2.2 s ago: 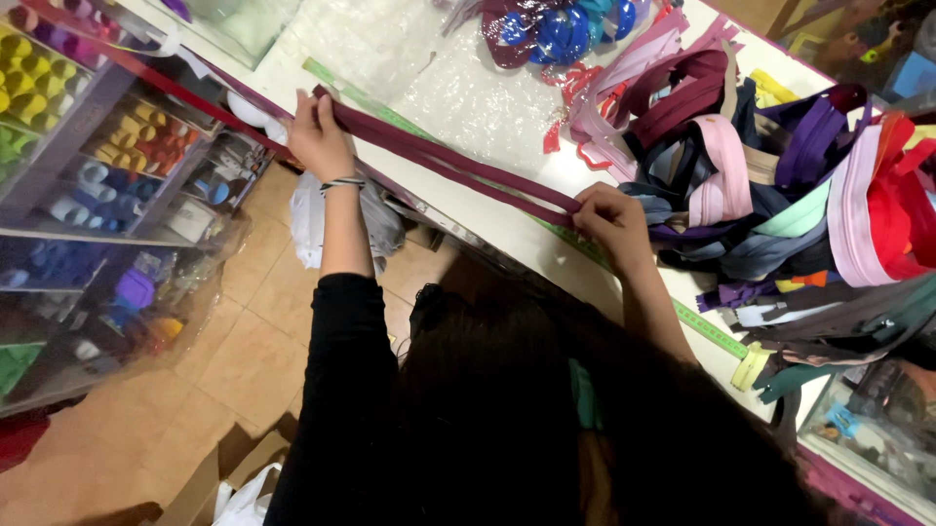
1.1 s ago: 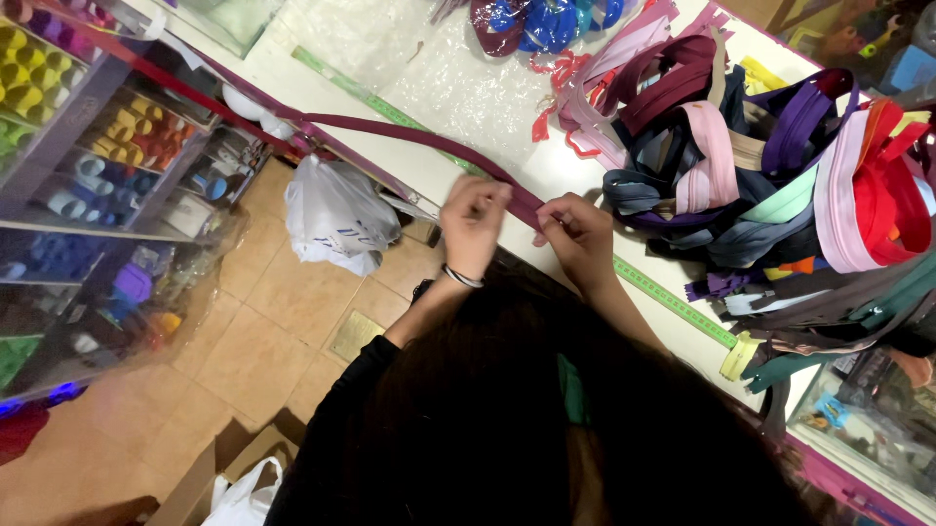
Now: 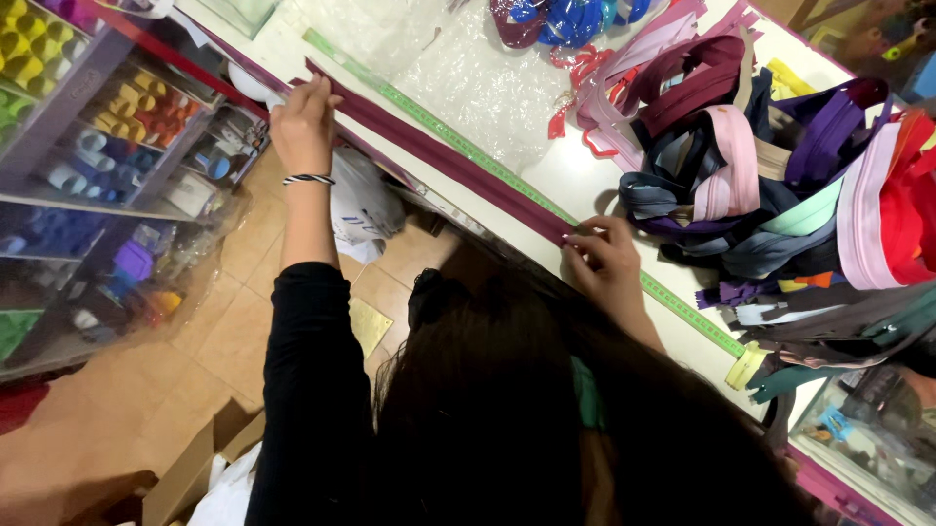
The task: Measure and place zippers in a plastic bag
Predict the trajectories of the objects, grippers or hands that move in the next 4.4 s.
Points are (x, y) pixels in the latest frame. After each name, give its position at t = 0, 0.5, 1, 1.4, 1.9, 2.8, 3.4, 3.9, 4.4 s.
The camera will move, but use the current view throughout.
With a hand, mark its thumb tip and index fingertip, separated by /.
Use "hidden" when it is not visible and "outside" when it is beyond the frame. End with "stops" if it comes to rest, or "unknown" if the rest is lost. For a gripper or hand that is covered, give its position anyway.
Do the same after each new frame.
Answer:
burgundy zipper: (443, 156) (418, 133) (420, 131) (415, 126) (393, 163) (474, 175) (418, 100) outside hidden
clear plastic bag holding zippers: (505, 61) (505, 61) (505, 61) (505, 61) (505, 61) (505, 61) (488, 12) (477, 0) (504, 21)
left hand: (334, 93)/(328, 79) (313, 57)/(305, 47) (315, 50)/(309, 40) (314, 58)/(309, 36) (348, 133)/(347, 129) (408, 164)/(407, 155) (384, 30)/(384, 31) (373, 22)/(373, 26) (390, 114)/(408, 76)
right hand: (566, 246)/(565, 240) (548, 234)/(535, 226) (539, 229)/(534, 223) (527, 226)/(529, 212) (465, 218)/(477, 217) (414, 223)/(436, 207) (401, 136)/(411, 137) outside (553, 149)/(545, 136)

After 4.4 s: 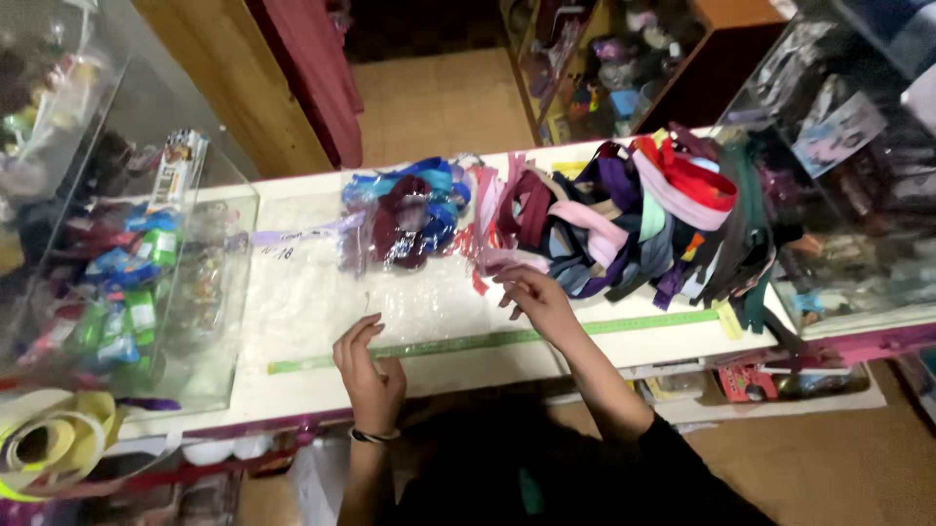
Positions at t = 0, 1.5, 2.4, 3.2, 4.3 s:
burgundy zipper: (529, 205) (472, 314) (470, 356) (536, 342) (445, 355)
clear plastic bag holding zippers: (412, 256) (422, 275) stops
left hand: (384, 358)/(384, 326) (475, 365)/(472, 358) (362, 398)/(349, 394) (459, 367)/(456, 350) (377, 370)/(350, 374)
right hand: (498, 294)/(486, 291) (489, 302)/(484, 300) (574, 315)/(572, 304) (466, 360)/(465, 375) (530, 335)/(542, 345)

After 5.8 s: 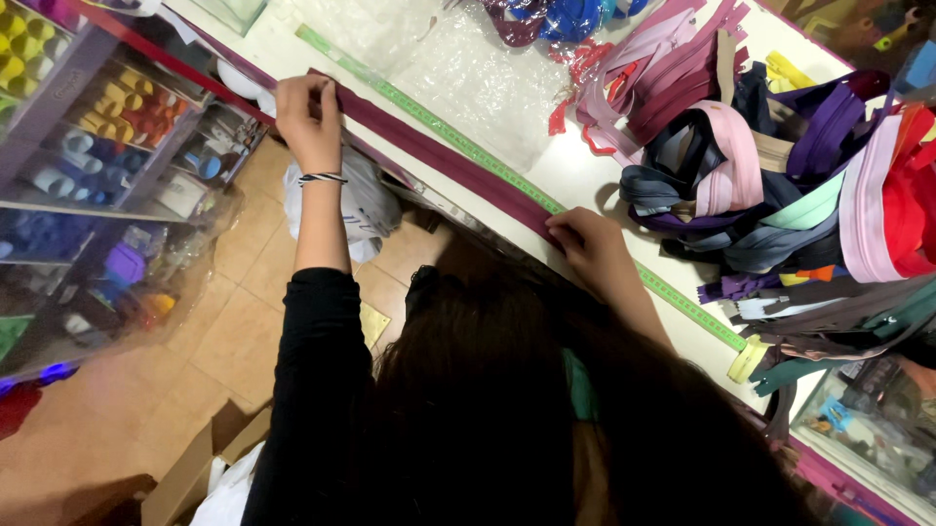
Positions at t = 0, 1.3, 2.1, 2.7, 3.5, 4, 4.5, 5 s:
burgundy zipper: (439, 155) (414, 142) (404, 138) (441, 208) (515, 41) outside hidden hidden
clear plastic bag holding zippers: (505, 61) (505, 61) (505, 61) (505, 61) (495, 18) (501, 9) (503, 29) (503, 38)
left hand: (324, 84)/(328, 89) (278, 48)/(291, 52) (333, 134)/(335, 93) (392, 195)/(401, 187) (373, 41)/(372, 41) (366, 57)/(369, 60) (362, 103)/(390, 106) (494, 170)/(520, 179)
right hand: (554, 235)/(548, 232) (521, 237)/(519, 235) (467, 223)/(475, 193) (397, 208)/(399, 199) (522, 29)/(526, 38) outside (399, 173)/(388, 147) (608, 125)/(624, 111)

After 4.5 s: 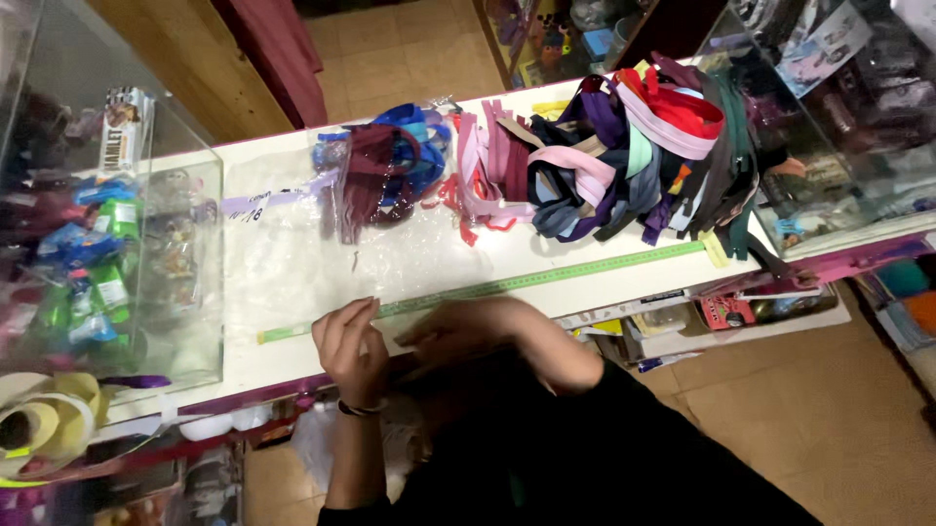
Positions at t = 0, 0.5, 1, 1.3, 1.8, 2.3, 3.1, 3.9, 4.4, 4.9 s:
burgundy zipper: (515, 164) (515, 164) (468, 248) (434, 306) (460, 307) (537, 287) (557, 264) (453, 302) (437, 306) (430, 315)
left hand: (360, 320)/(382, 303) (476, 277)/(498, 265) (440, 259)/(464, 239) (387, 300)/(388, 292) (389, 338)/(383, 342) (476, 306)/(470, 308) (461, 299)/(461, 299) (359, 327)/(377, 315) (316, 325)/(306, 343) (511, 280)/(498, 271)
right hand: (416, 339)/(393, 332) (496, 204)/(495, 191) (486, 259)/(485, 252) (493, 320)/(476, 318) (519, 272)/(514, 266) (473, 304)/(474, 290) (481, 307)/(490, 312) (508, 295)/(514, 296) (530, 272)/(545, 277) (520, 286)/(504, 280)

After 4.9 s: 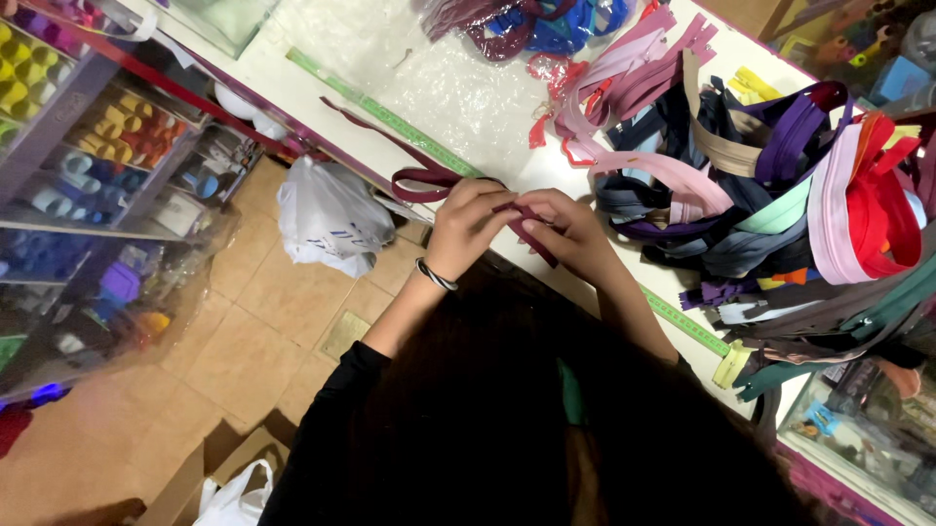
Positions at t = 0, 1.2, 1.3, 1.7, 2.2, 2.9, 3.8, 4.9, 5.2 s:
burgundy zipper: (436, 175) (443, 179) (446, 181) (436, 169) (408, 149) (406, 142) (402, 161) outside (490, 27)
clear plastic bag holding zippers: (483, 66) (483, 66) (483, 66) (483, 66) (483, 66) (483, 66) (483, 66) (472, 31) (474, 28)
left hand: (519, 212)/(516, 193) (334, 119)/(336, 114) (338, 124)/(342, 115) (322, 103)/(306, 89) (292, 72)/(285, 62) (297, 71)/(289, 62) (355, 172)/(357, 172) (379, 82)/(379, 81) (360, 125)/(375, 106)
right hand: (524, 225)/(518, 206) (555, 251)/(558, 243) (554, 258)/(558, 244) (553, 271)/(550, 258) (528, 262)/(525, 240) (507, 256)/(511, 238) (447, 237)/(449, 224) (498, 28)/outside (403, 161)/(399, 135)

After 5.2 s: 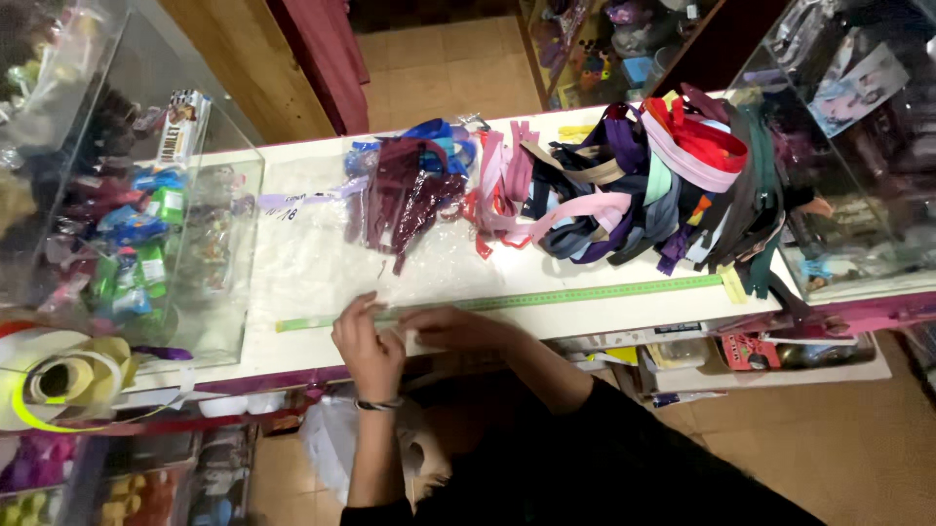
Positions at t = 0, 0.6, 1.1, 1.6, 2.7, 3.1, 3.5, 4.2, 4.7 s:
dusty pink zipper: (518, 164) (521, 173) (537, 232) (498, 296) (563, 269) (559, 274) (553, 280) (564, 275) (568, 281)
clear plastic bag holding zippers: (412, 219) (434, 225) stops
left hand: (379, 326)/(384, 306) (524, 286)/(539, 268) (517, 265)/(511, 237) (484, 325)/(500, 329) (500, 321)/(511, 338) (488, 328)/(478, 315) (458, 322)/(457, 317) (450, 311)/(451, 311) (461, 311)/(459, 309)
right hand: (418, 329)/(402, 315) (525, 210)/(509, 194) (542, 211)/(549, 204) (534, 294)/(538, 308) (507, 325)/(499, 312) (492, 330)/(490, 319) (476, 330)/(482, 328) (490, 317)/(496, 323) (486, 314)/(493, 318)

